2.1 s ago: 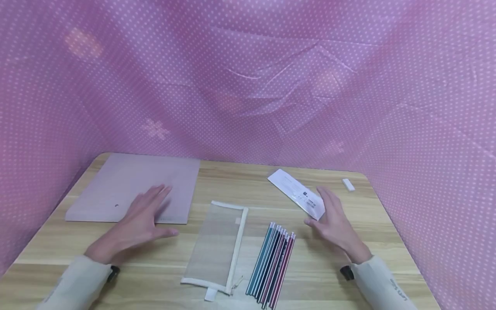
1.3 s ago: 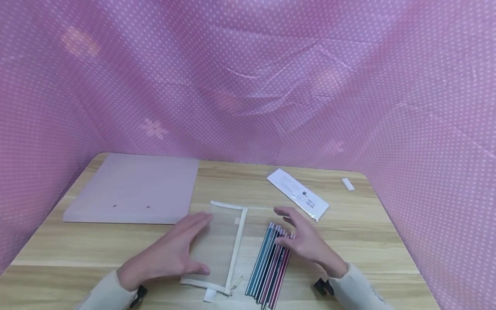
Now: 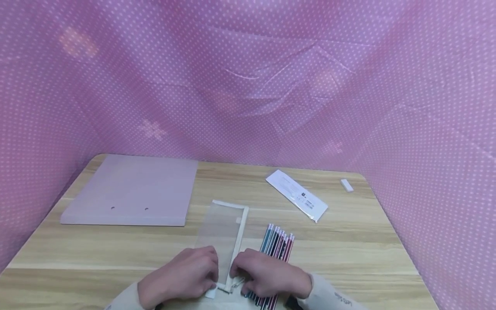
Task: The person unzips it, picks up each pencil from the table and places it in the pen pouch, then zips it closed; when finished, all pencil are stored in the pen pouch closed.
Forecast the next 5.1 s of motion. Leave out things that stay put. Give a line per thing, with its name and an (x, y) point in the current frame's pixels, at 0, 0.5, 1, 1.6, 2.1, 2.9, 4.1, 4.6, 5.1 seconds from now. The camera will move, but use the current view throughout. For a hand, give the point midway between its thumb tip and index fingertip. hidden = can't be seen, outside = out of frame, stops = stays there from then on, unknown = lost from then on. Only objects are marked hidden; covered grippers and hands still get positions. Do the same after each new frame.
translucent mesh zipper pouch: (219, 242) (217, 234) (221, 222) (231, 212) (237, 211) (236, 215) (236, 219) (237, 220) (241, 226)
left hand: (213, 284) (216, 272) (222, 252) (234, 239) (234, 240) (232, 237) (232, 244) (232, 245) (233, 253)
right hand: (235, 283) (233, 274) (239, 247) (241, 232) (240, 231) (243, 226) (254, 210) (257, 207) (268, 198)

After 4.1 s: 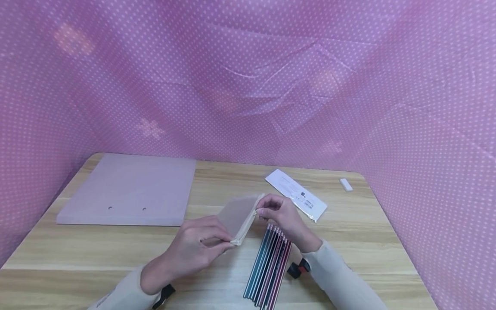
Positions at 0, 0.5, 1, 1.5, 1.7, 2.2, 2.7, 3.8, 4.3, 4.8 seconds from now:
translucent mesh zipper pouch: (236, 220) (237, 220) (240, 226) (242, 227) (242, 227) (242, 224) (240, 221) (232, 248) (231, 248) (230, 238)
left hand: (231, 244) (231, 246) (232, 254) (235, 258) (235, 259) (234, 253) (234, 251) (244, 228) (237, 227) (227, 216)
right hand: (253, 210) (256, 207) (267, 198) (268, 196) (269, 195) (268, 195) (256, 205) (244, 223) (242, 225) (244, 220)

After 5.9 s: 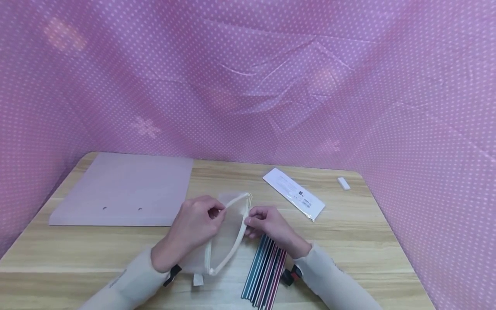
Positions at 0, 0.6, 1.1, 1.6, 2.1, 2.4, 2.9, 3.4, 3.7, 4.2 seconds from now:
teal striped pencil: (254, 261) (254, 261) (254, 261) (254, 261) (254, 261) (256, 261) (256, 258) (255, 252) (259, 227) (261, 223)
right hand: (241, 221) (245, 217) (250, 223) (249, 250) (253, 253) (255, 253) (253, 252) (255, 249) (255, 226) (255, 221)

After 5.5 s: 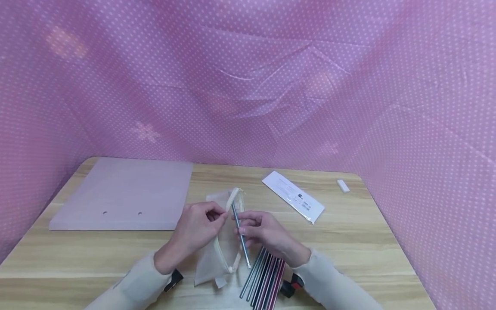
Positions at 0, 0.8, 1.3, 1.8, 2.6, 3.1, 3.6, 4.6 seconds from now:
teal striped pencil: (241, 234) (233, 237) (232, 236) (225, 237) hidden hidden hidden hidden
right hand: (232, 224) (226, 227) (226, 230) (226, 226) (233, 222) (247, 214) (260, 216) (255, 260)

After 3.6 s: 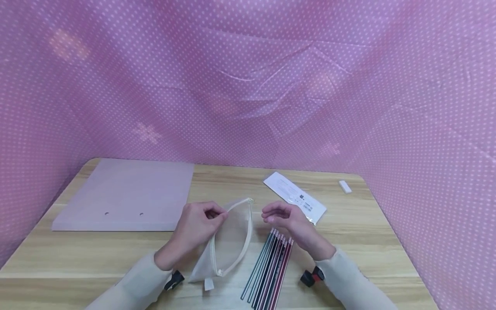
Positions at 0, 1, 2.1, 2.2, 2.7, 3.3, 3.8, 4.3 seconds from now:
teal striped pencil: (257, 263) (257, 263) (259, 263) (259, 262) (267, 252) (269, 235) (264, 237) (255, 237)
right hand: (261, 217) (256, 261) (256, 259) (255, 259) (262, 252) (258, 230) (253, 231) (245, 225)

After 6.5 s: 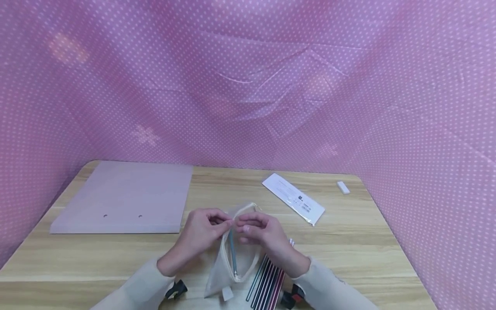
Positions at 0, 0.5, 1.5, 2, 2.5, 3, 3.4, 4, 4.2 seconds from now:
teal striped pencil: (233, 248) (224, 248) stops
right hand: (237, 223) (249, 214) (263, 228) (257, 254) (262, 261) stops

